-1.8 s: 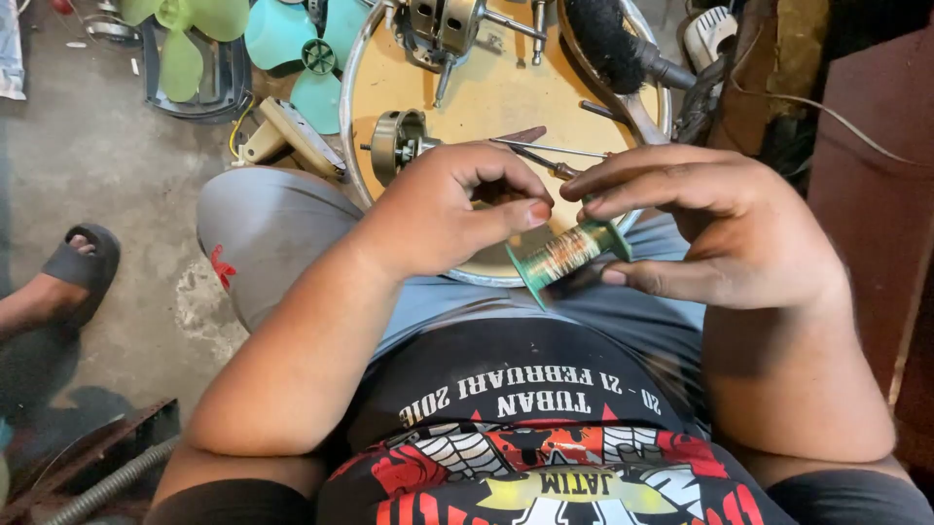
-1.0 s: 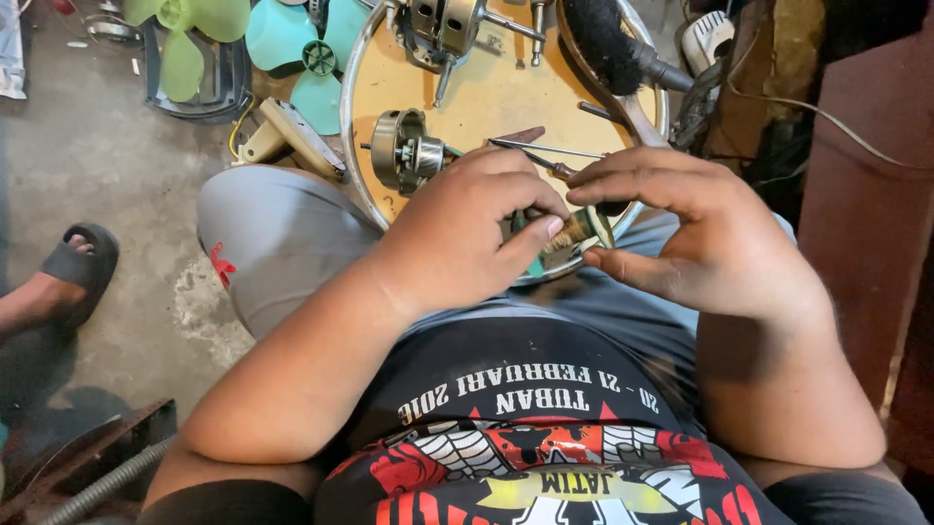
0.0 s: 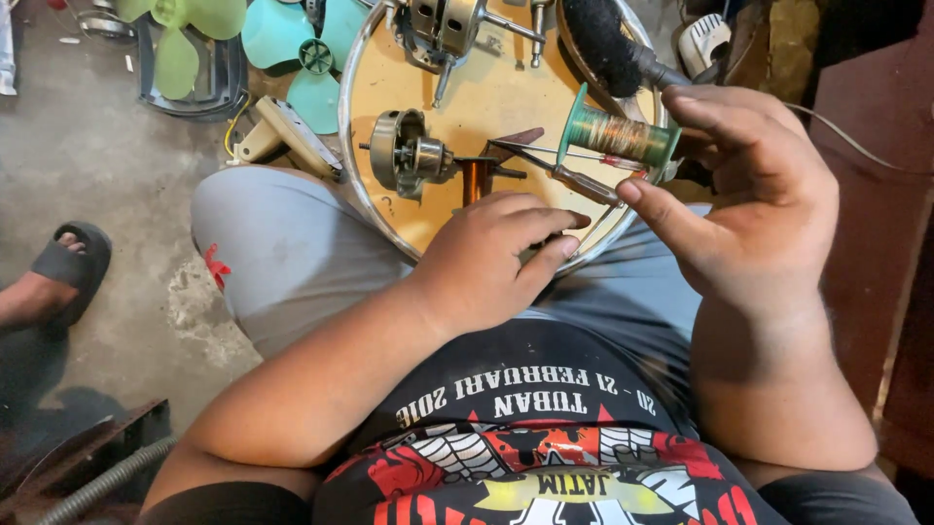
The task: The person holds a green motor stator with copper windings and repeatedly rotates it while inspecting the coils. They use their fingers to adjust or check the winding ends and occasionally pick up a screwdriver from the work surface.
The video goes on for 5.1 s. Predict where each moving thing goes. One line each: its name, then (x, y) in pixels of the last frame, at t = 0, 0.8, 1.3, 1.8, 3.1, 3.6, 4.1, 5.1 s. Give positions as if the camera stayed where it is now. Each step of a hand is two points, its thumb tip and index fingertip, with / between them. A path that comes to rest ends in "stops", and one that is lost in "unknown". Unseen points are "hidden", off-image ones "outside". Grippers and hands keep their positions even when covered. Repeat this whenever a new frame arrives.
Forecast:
green spool of copper wire: (617, 137) (566, 250) (579, 164) (579, 201) (566, 236) (569, 199) (570, 217) (575, 188)
left hand: (570, 241)/(576, 224) (566, 216)/(563, 212) (565, 227)/(566, 202) (562, 230)/(549, 229) (568, 218)/(573, 219) (565, 233)/(566, 197) (558, 222)/(554, 218) (562, 218)/(562, 208)
right hand: (624, 180)/(679, 107) (600, 286)/(589, 210) (589, 204)/(628, 132) (584, 233)/(592, 162) (585, 269)/(569, 197) (606, 241)/(611, 154) (587, 254)/(577, 185) (587, 228)/(595, 156)

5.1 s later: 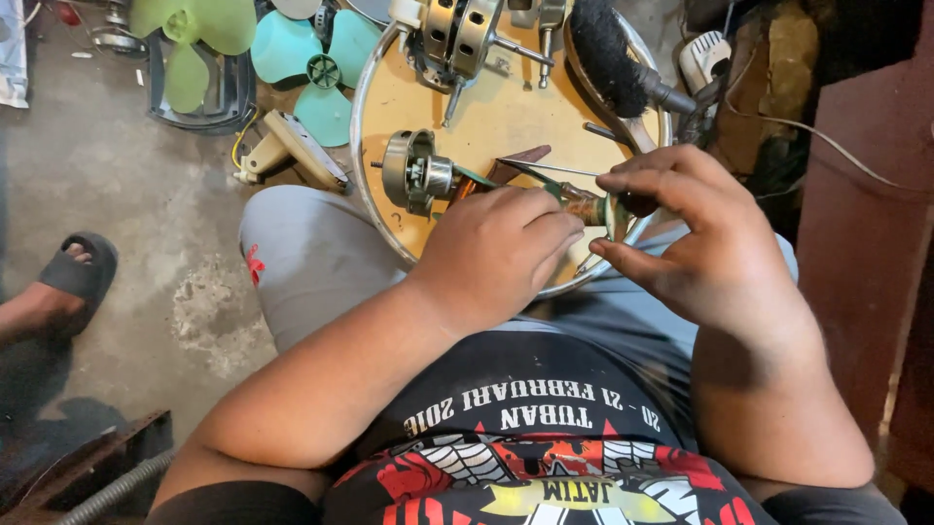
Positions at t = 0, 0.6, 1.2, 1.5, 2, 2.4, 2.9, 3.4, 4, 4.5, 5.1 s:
green spool of copper wire: (584, 210) (557, 272) (569, 213) (567, 219) (562, 222) (572, 224) (577, 226) (571, 227) (563, 223) (562, 226) (550, 227)
left hand: (571, 239)/(571, 229) (576, 256)/(576, 235) (568, 246)/(561, 180) (564, 275)/(545, 157) (550, 280)/(545, 225) (546, 272)/(538, 227) (539, 259)/(549, 224) (533, 256)/(542, 214) (543, 274)/(528, 195) (542, 281)/(525, 202) (529, 275)/(503, 186)
right hand: (595, 249)/(604, 180) (598, 308)/(588, 219) (632, 263)/(631, 158) (602, 270)/(616, 172) (597, 255)/(602, 165) (623, 255)/(610, 163) (607, 265)/(603, 168) (602, 269)/(602, 171) (594, 277)/(613, 176) (596, 283)/(614, 178) (588, 282)/(604, 188)

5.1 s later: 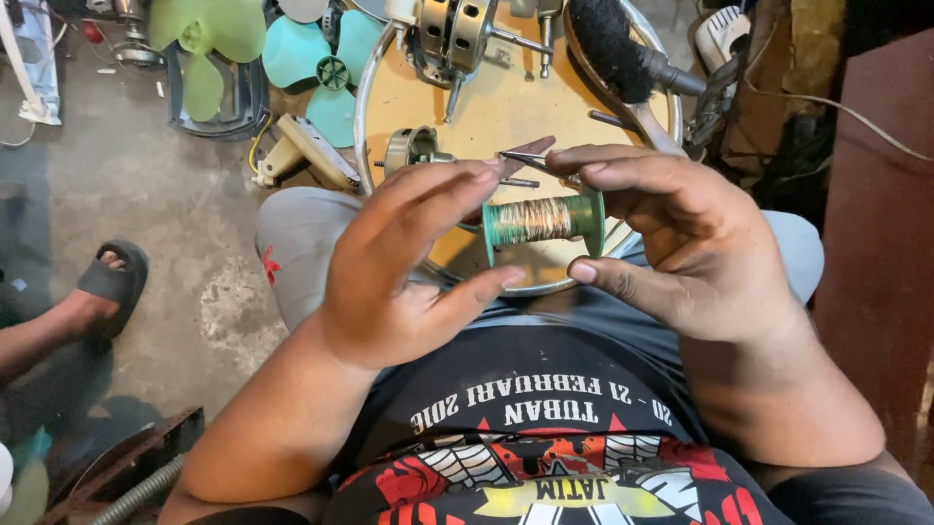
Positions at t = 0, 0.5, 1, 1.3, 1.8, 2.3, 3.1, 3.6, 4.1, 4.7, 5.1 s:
green spool of copper wire: (540, 222) (551, 214) (559, 216) (556, 226) (558, 235) (557, 228) (561, 212) (565, 210) (560, 213) (565, 209) (561, 200)
left hand: (522, 271)/(488, 183) (528, 279)/(496, 179) (525, 274)/(489, 176) (512, 278)/(510, 217) (527, 289)/(527, 242) (512, 258)/(519, 240) (535, 270)/(505, 176) (532, 265)/(515, 187) (534, 263)/(514, 199) (519, 255)/(519, 219) (496, 226)/(527, 211)
right hand: (582, 276)/(592, 180) (587, 269)/(602, 175) (590, 279)/(614, 184) (595, 244)/(595, 167) (622, 248)/(585, 164) (626, 259)/(591, 157) (596, 266)/(611, 171) (627, 268)/(624, 131) (609, 265)/(622, 141) (618, 273)/(612, 128) (641, 256)/(613, 109)

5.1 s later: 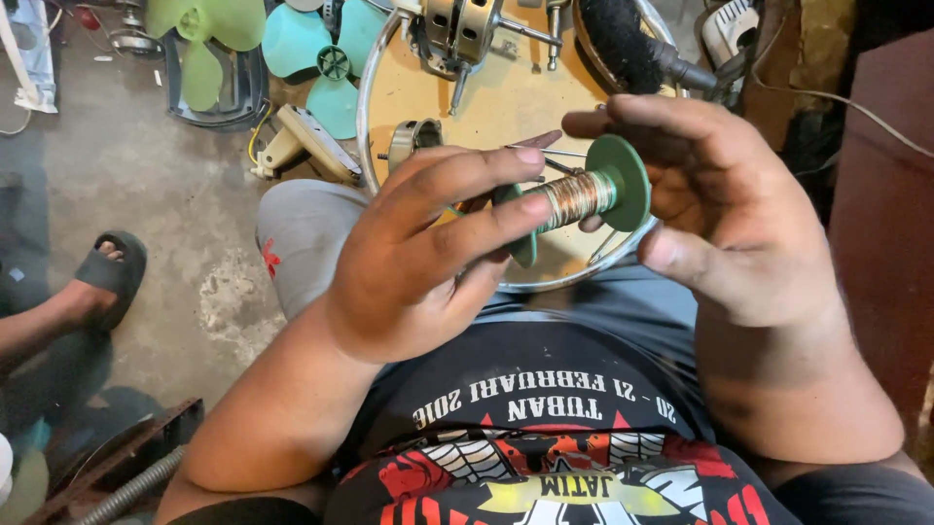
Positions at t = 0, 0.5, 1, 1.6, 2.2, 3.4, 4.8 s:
green spool of copper wire: (572, 198) (573, 191) (577, 178) (549, 206) (571, 189) (559, 214) (549, 267)
left hand: (504, 224)/(538, 210) (514, 223)/(541, 216) (492, 240)/(538, 160) (531, 215)/(528, 209) (467, 178)/(496, 148) (540, 261)/(510, 178) (532, 245)/(540, 243)
right hand: (653, 256)/(627, 105) (611, 235)/(591, 120) (600, 258)/(640, 130) (601, 231)/(555, 180) (585, 226)/(619, 155) (598, 258)/(614, 193) (592, 293)/(586, 235)

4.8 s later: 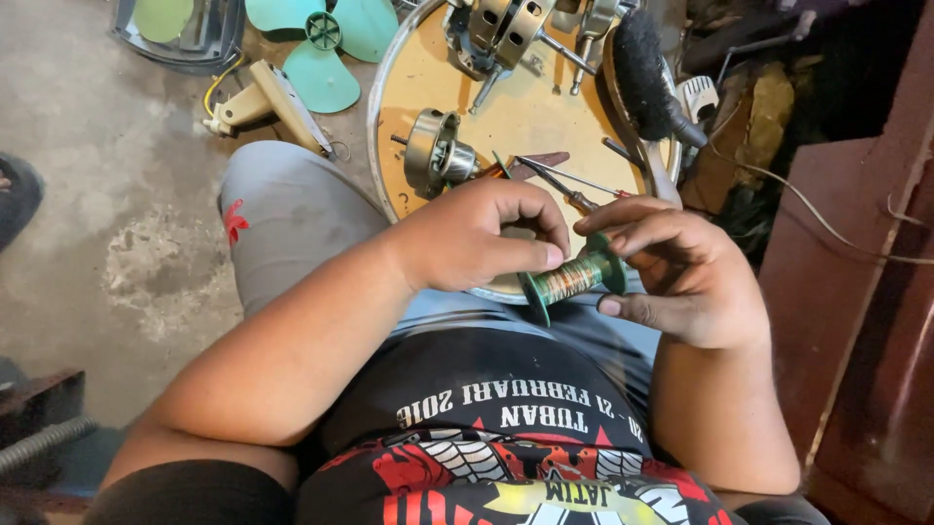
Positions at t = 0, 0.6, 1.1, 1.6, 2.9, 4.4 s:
green spool of copper wire: (572, 279) (601, 220) (527, 150) (526, 264) (533, 169) (536, 174)
left hand: (558, 255)/(565, 254) (576, 260)/(577, 201) (524, 190)/(496, 122) (525, 216)/(538, 211) (516, 142)/(506, 121) (535, 114)/(548, 132)
right hand: (607, 310)/(621, 253) (645, 275)/(681, 133) (541, 271)/(538, 220) (577, 231)/(576, 231) (520, 256)/(521, 229) (587, 176)/(576, 180)

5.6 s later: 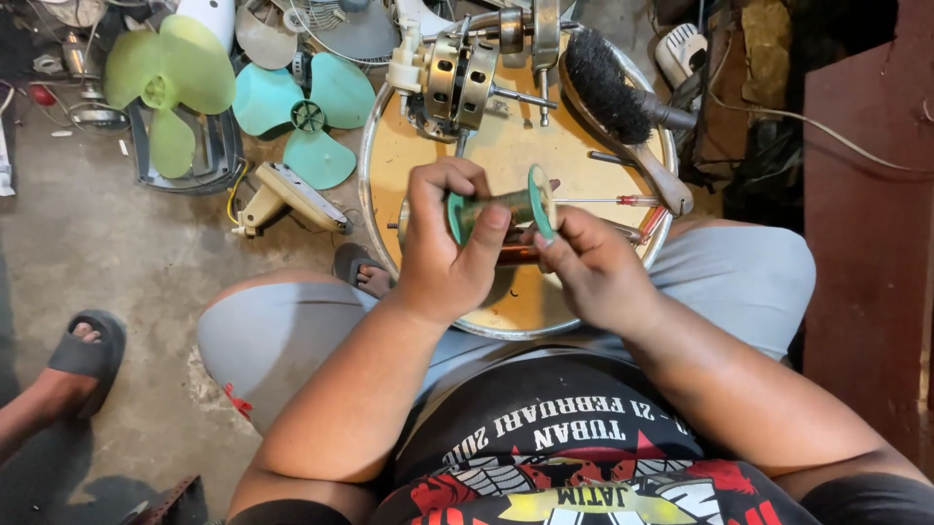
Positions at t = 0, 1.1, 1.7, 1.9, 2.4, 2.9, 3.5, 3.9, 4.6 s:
green spool of copper wire: (504, 210) (527, 211) (532, 249) (525, 271) (499, 183) (529, 272) (493, 185) (523, 261) (518, 229)
left hand: (500, 210)/(471, 194) (535, 246)/(514, 185) (522, 262)/(544, 196) (508, 274)/(534, 217) (503, 208)/(475, 170) (511, 277)/(539, 227) (481, 201)/(483, 148) (510, 263)/(534, 203) (504, 236)/(530, 187)
right hand: (541, 233)/(535, 249) (549, 233)/(544, 251) (557, 270)/(569, 277) (565, 278)/(563, 288) (531, 243)/(518, 260) (569, 249)/(575, 249) (521, 274)/(517, 271) (566, 234)/(572, 246) (543, 265)/(549, 264)

